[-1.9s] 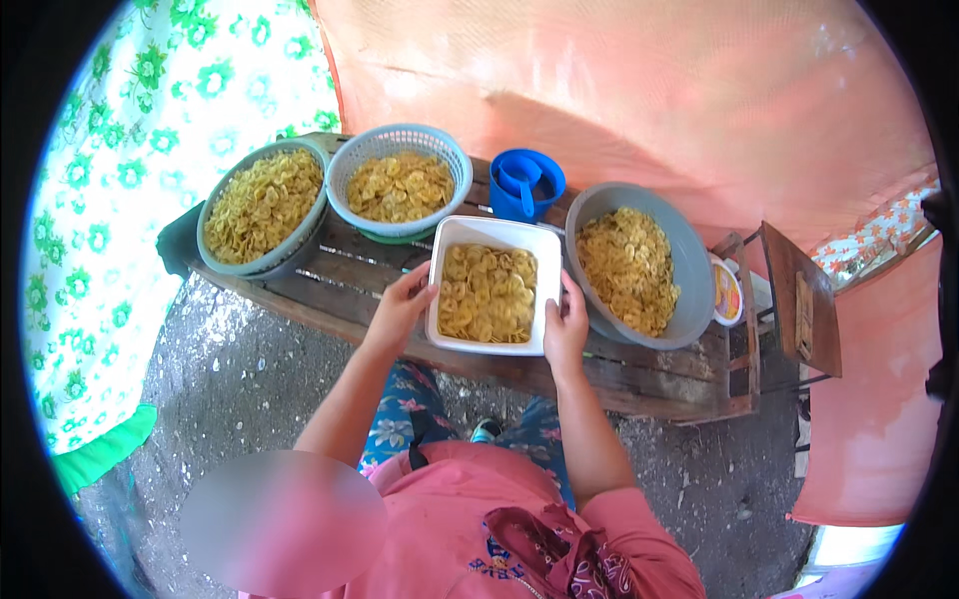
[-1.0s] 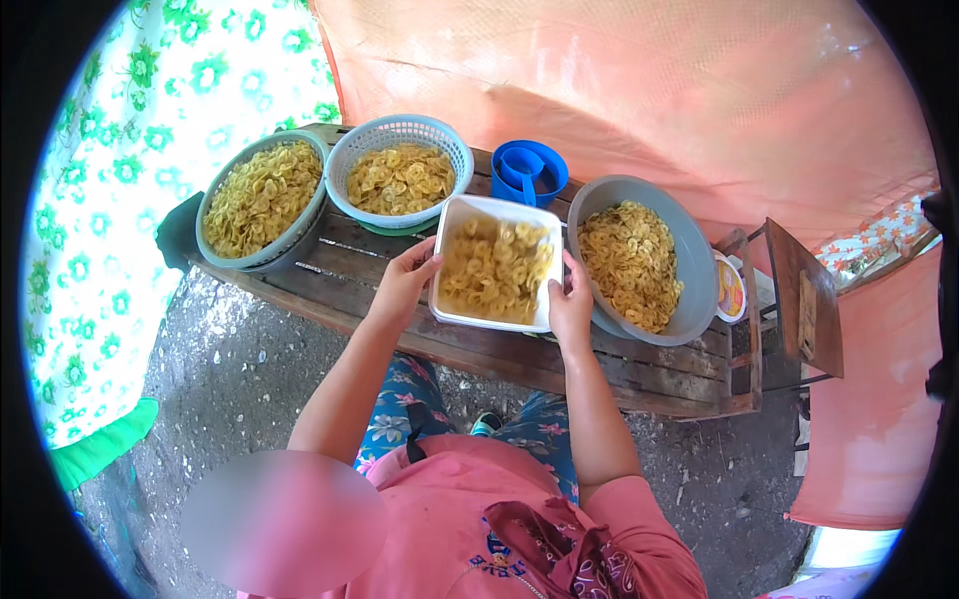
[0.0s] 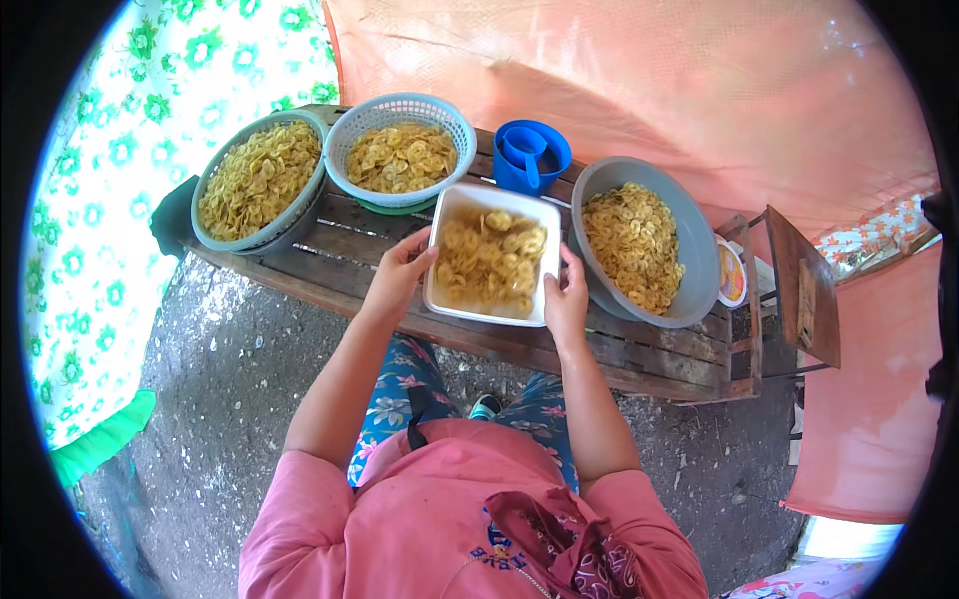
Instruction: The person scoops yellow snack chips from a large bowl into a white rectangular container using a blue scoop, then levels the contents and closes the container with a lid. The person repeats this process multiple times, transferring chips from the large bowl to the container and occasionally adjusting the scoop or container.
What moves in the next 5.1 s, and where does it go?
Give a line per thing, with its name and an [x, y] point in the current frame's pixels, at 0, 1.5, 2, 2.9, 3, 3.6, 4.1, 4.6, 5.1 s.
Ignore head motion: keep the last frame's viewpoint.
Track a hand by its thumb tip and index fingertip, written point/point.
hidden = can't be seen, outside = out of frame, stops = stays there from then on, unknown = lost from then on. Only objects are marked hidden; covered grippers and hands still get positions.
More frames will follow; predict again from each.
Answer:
white square plastic container: [491, 255] [514, 193] [459, 93] [463, 87] [466, 91] [476, 93] [485, 95] [490, 102] [498, 266]
left hand: [439, 253]/[437, 231] [428, 212]/[433, 202] [373, 187]/[355, 187] [374, 190]/[357, 185] [374, 191]/[357, 186] [373, 194]/[359, 193] [373, 194]/[361, 194] [371, 194]/[360, 195] [438, 246]/[437, 235]
right hand: [552, 275]/[566, 248] [574, 179]/[570, 141] [417, 52]/[421, 47] [404, 96]/[391, 85] [411, 97]/[404, 87] [427, 94]/[419, 84] [439, 87]/[431, 75] [528, 75]/[510, 41] [558, 275]/[569, 242]

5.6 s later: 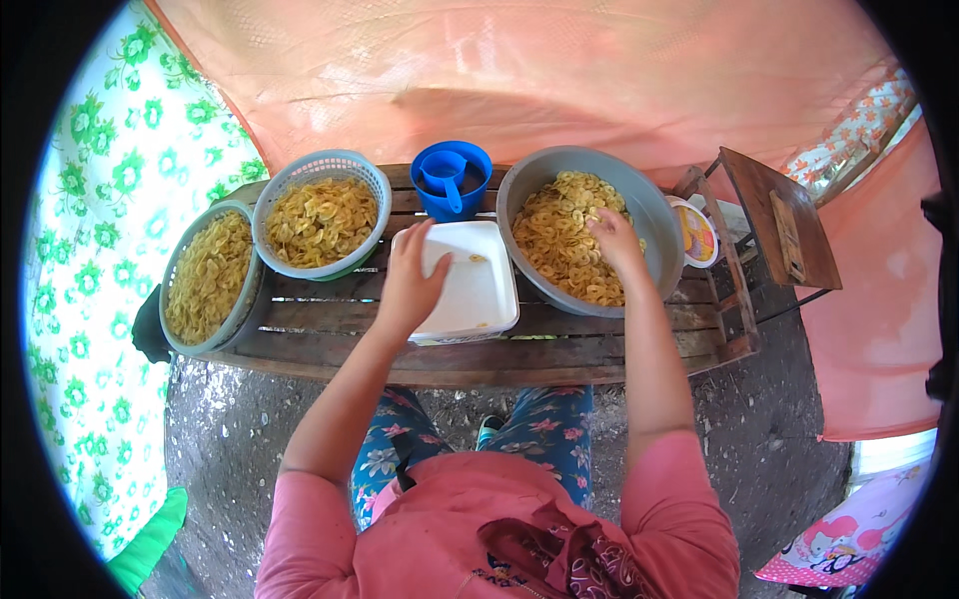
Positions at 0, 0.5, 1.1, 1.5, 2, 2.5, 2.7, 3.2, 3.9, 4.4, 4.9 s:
large gray basin of chips: [590, 231] [590, 231] [590, 231] [597, 235] [604, 260] stops
handful of yellow chips: hidden hidden hidden hidden hidden [592, 260] [593, 259] [613, 254] [608, 246] [514, 206] [453, 294]
left hand: [449, 258]/[430, 223] [566, 224]/[535, 203] [603, 289]/[562, 244] [619, 335]/[611, 300] [639, 357]/[630, 340] [594, 272]/[552, 253] [599, 270]/[559, 248] [622, 264]/[595, 242] [612, 260]/[591, 228] [514, 221]/[494, 186] [453, 247]/[438, 241]
right hand: [582, 222]/[594, 211] [575, 236]/[601, 212] [602, 257]/[613, 228] [602, 250]/[615, 223] [608, 271]/[628, 247] [591, 299]/[617, 256] [590, 292]/[613, 253] [611, 282]/[625, 246] [601, 275]/[617, 232] [505, 244]/[520, 179] [542, 239]/[536, 228]

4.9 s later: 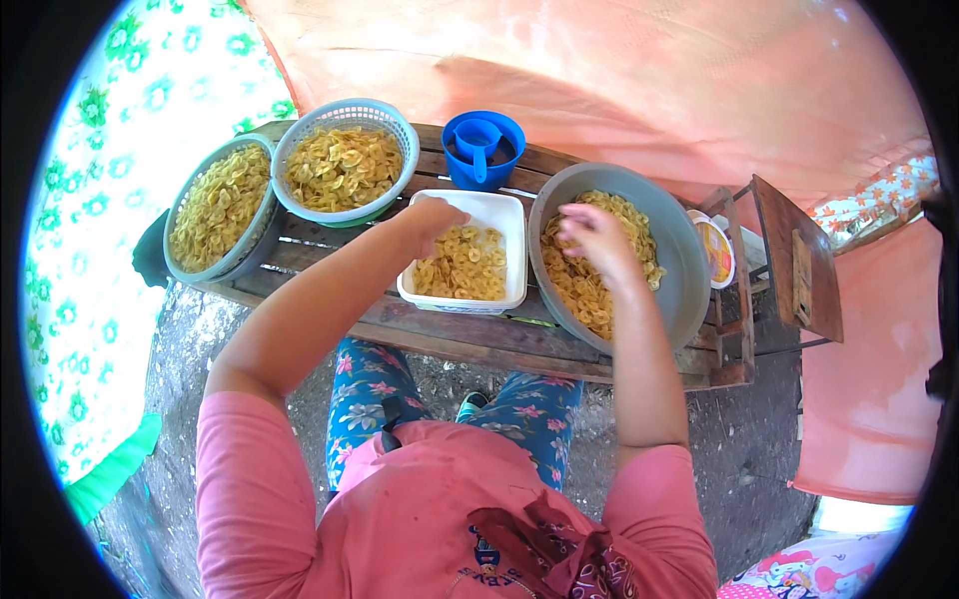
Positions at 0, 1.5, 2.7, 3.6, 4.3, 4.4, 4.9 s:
blue plastic scoop: [477, 144] [477, 144] [480, 137] [494, 142] [475, 191] [488, 155] [477, 144]
left hand: [473, 217]/[458, 208] [529, 224]/[518, 184] [417, 250]/[412, 222] [416, 238]/[412, 214] stops
right hand: [563, 226]/[559, 213] [520, 218]/[519, 180] [499, 155]/[506, 155] [534, 164]/[531, 165] [530, 216]/[530, 207] [534, 179]/[536, 172] [509, 153]/[511, 152]

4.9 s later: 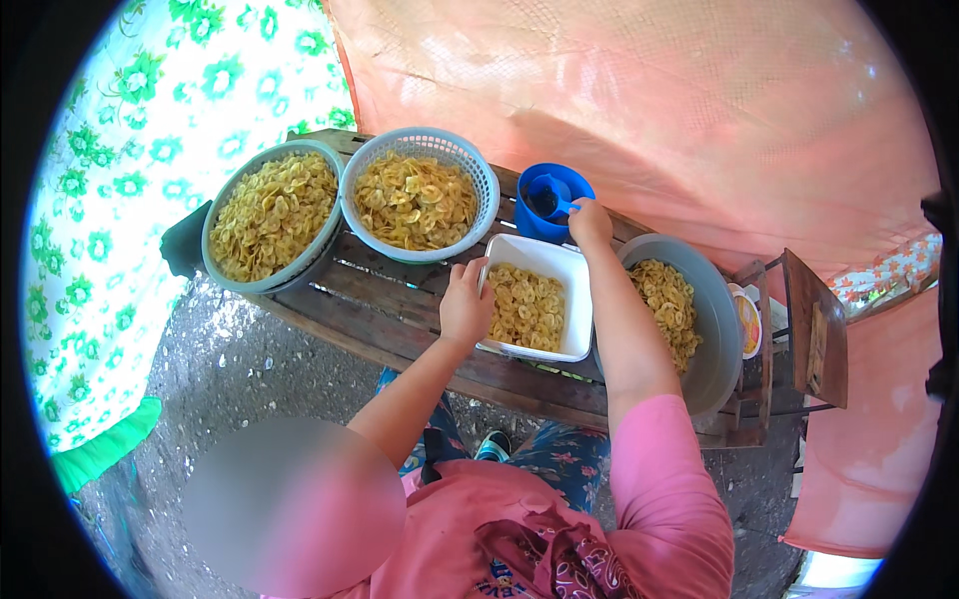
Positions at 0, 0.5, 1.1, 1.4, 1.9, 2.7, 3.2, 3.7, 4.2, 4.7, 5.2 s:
white square plastic container: [533, 298] [533, 298] [533, 298] [532, 304] [533, 307] [511, 322] [510, 318] [510, 320] [519, 317] [516, 310] [519, 309]
blue plastic scoop: [550, 198] [574, 229] [581, 236] [563, 211] stops
left hand: [487, 285]/[484, 262] [484, 283]/[483, 260] [484, 281]/[482, 259] [480, 284]/[474, 268] [469, 294]/[462, 265] [456, 325]/[452, 294] [457, 318]/[454, 289] [456, 325]/[454, 297] [462, 318]/[458, 289] [453, 313]/[451, 282] [456, 312]/[453, 283]
right hand: [574, 209]/[574, 207] [608, 253]/[608, 247] [608, 261]/[609, 251] [586, 252]/[600, 234] [593, 336]/[613, 295] [566, 346]/[581, 311] [567, 342]/[579, 308] [563, 349]/[577, 314] [566, 349]/[584, 318] [567, 339]/[582, 305] [570, 337]/[586, 304]

